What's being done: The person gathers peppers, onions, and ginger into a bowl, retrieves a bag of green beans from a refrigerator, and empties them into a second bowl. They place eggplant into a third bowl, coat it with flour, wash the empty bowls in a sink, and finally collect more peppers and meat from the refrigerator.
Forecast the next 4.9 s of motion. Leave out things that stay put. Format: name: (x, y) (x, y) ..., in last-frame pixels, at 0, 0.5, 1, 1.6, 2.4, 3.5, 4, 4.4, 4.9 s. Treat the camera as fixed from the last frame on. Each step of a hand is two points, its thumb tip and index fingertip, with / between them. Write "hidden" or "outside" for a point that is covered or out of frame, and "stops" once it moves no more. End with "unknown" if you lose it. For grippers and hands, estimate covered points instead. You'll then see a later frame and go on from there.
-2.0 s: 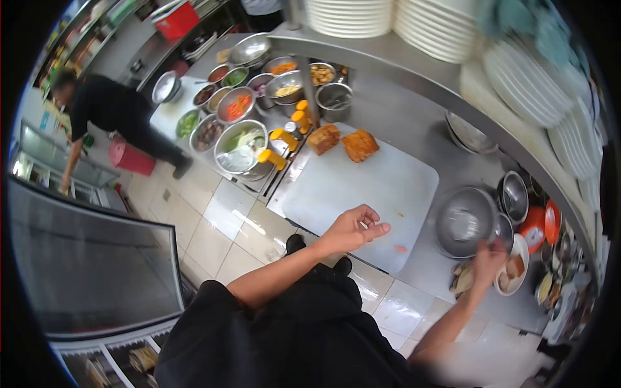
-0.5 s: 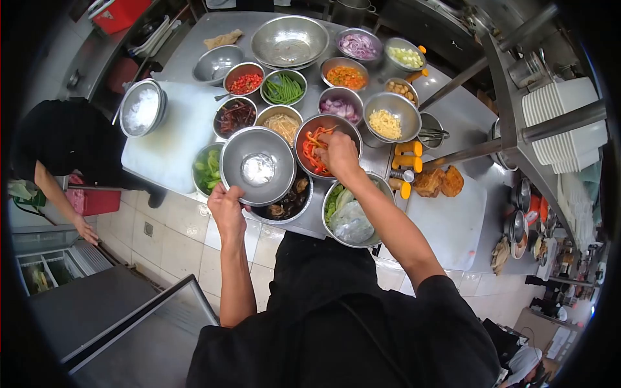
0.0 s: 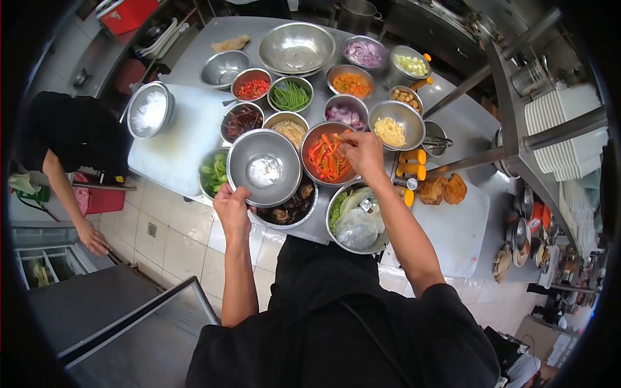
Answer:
small steel mixing bowl: (264, 167) (279, 162) (276, 165) (216, 177) (234, 174) (261, 173) (220, 185) (221, 182) (229, 176)
steel bowl of red pepper strips: (331, 153) (331, 153) (331, 153) (343, 99) (348, 109) stops
handful of red pepper strips: (338, 143) (268, 177) (281, 170) (227, 177) (241, 178) hidden (235, 180) stops
handful of green onion pieces: hidden hidden hidden hidden (322, 155) (254, 184) (219, 195) (222, 193) (233, 188)
pinch of ginger strips: hidden hidden hidden hidden hidden hidden (285, 137) (284, 134) (220, 182)
left hand: (246, 185)/(238, 191) (260, 181)/(256, 184) (256, 183)/(254, 181) (203, 198)/(200, 194) (217, 195)/(217, 190) (247, 191)/(246, 186) (207, 208)/(205, 205) (209, 205)/(206, 203) (220, 195)/(218, 192)
right hand: (344, 143)/(343, 133) (282, 171)/(276, 166) (304, 147)/(296, 134) (364, 90)/(365, 81) (322, 160)/(331, 155) (268, 173)/(262, 161) (289, 136)/(281, 136) (283, 129)/(284, 122) (232, 169)/(226, 164)

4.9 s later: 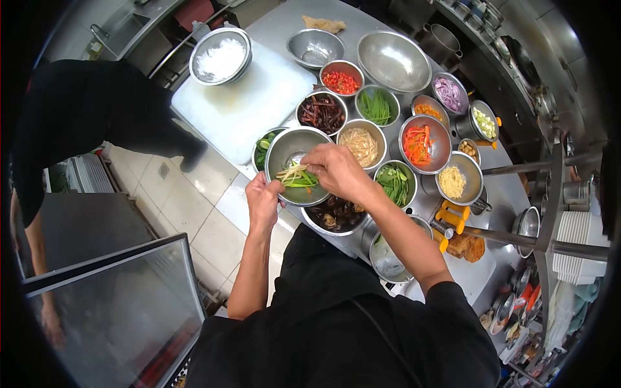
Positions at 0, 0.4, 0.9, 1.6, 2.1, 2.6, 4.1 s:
small steel mixing bowl: (299, 166) (284, 168) (277, 165) (347, 153) (427, 110) (454, 110) (459, 115)
handful of red pepper strips: (302, 169) (301, 168) (293, 164) (359, 170) (438, 124) (459, 123) (464, 128)
handful of green onion pieces: (299, 179) (281, 182) (274, 177) (341, 165) (419, 120) (447, 116) (450, 121)
pinch of ginger strips: (292, 172) (279, 173) (272, 169) (343, 159) (416, 111) (444, 110) hidden
pinch of dried red chilies: hidden hidden (317, 111) (346, 146) (429, 108) (453, 108) (456, 112)
few golden garlic cloves: hidden hidden hidden hidden hidden (459, 150) (459, 116)
left hand: (282, 182)/(280, 178) (264, 186)/(261, 184) (257, 182)/(254, 181) (320, 162)/(323, 156) (405, 108)/(408, 105) (437, 102)/(433, 97) (443, 105)/(441, 102)
right hand: (311, 164)/(306, 156) (328, 106)/(331, 104) (321, 113)/(320, 103) (377, 140)/(378, 130) (466, 153)/(471, 149) (464, 153)/(466, 148) (484, 106)/(483, 103)

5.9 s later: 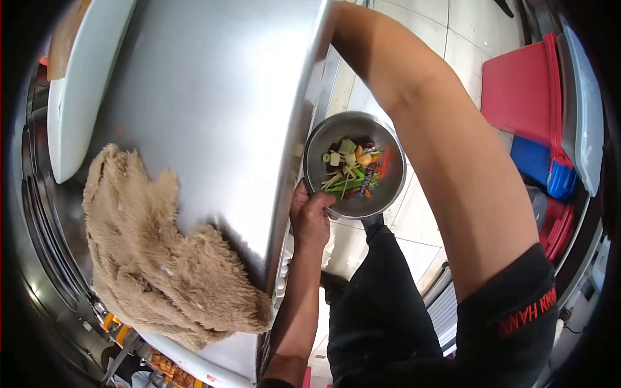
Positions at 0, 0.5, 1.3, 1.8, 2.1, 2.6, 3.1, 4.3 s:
small steel mixing bowl: hidden (351, 158) outside outside (166, 379) (148, 337) stops
handful of carrot strips: hidden hidden (193, 379) outside (168, 371) (156, 328) stops
brown wiping cloth: (165, 257) (165, 257) (165, 257) (162, 332) (207, 348) (158, 219) (178, 212) (178, 212)

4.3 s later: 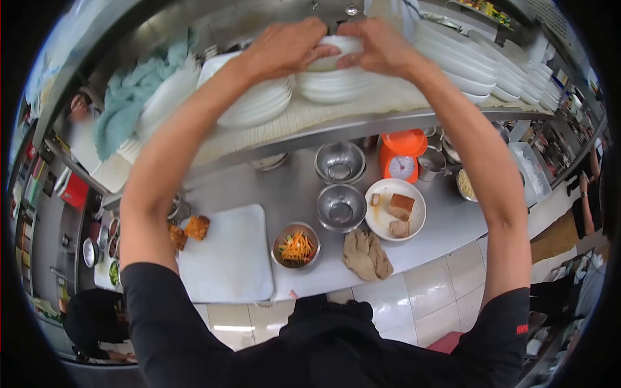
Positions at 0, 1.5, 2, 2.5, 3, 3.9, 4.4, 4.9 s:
small steel mixing bowl: (296, 245) (313, 255) (272, 209) (274, 214) (278, 210) (211, 256) (238, 255) (293, 223)
handful of carrot strips: (296, 247) (311, 256) (275, 212) (276, 216) (282, 212) (213, 260) (241, 258) (296, 227)
small white square dish: (335, 50) (292, 212) (313, 213) (303, 213) (291, 219) (210, 271) (244, 267) (304, 234)
left hand: (334, 50)/(316, 36) (285, 233)/(285, 228) (255, 216)/(261, 216) (269, 222)/(268, 223) (278, 228)/(274, 225) (205, 274)/(205, 269) (236, 270)/(238, 267) (290, 242)/(293, 236)
right hand: (344, 63)/(343, 38) (320, 280)/(319, 277) (294, 249)/(290, 234) (380, 267)/(380, 264) (368, 282)/(368, 275) (339, 264)/(350, 253) (341, 266)/(349, 255) (345, 267)/(350, 258)

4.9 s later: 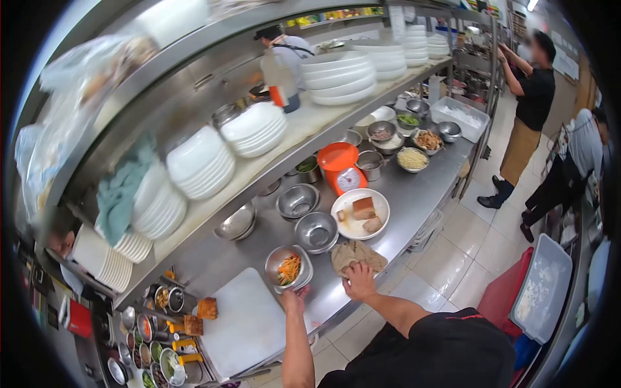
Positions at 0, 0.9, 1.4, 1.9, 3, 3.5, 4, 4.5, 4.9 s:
small steel mixing bowl: (284, 267) (272, 270) stops
handful of carrot strips: (288, 269) (276, 270) stops
left hand: (290, 283)/(290, 278) (318, 296)/(325, 297) (315, 296)/(320, 302) stops
right hand: (345, 278)/(345, 268) (359, 276)/(351, 260) (365, 270)/(352, 257) (366, 273)/(350, 259) stops

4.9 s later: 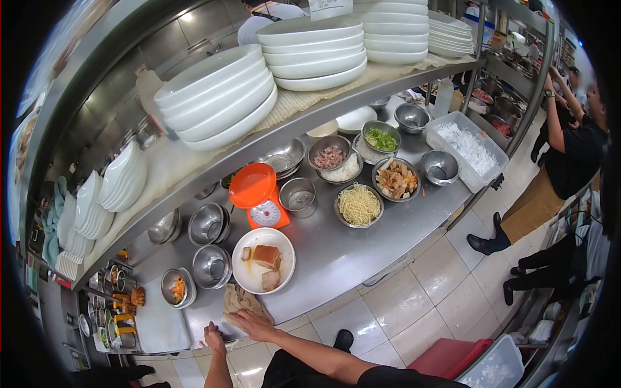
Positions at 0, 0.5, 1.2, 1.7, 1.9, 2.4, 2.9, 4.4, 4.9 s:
empty steel mixing bowl: (212, 267) (212, 267) (212, 267) (212, 267) (212, 267) (212, 267) (212, 267) (116, 381) outside
left hand: (208, 320)/(214, 324) (210, 321)/(216, 325) (209, 320)/(215, 324) (209, 321)/(215, 324) (209, 320)/(215, 324) (209, 321)/(216, 326) (214, 339)/(217, 337) outside outside
right hand: (249, 327)/(229, 310) (248, 327)/(229, 310) (248, 327)/(229, 311) (247, 326)/(229, 311) (247, 326)/(229, 311) (248, 327)/(229, 310) (248, 326)/(232, 312) (126, 383)/(124, 384) (99, 356)/(96, 353)

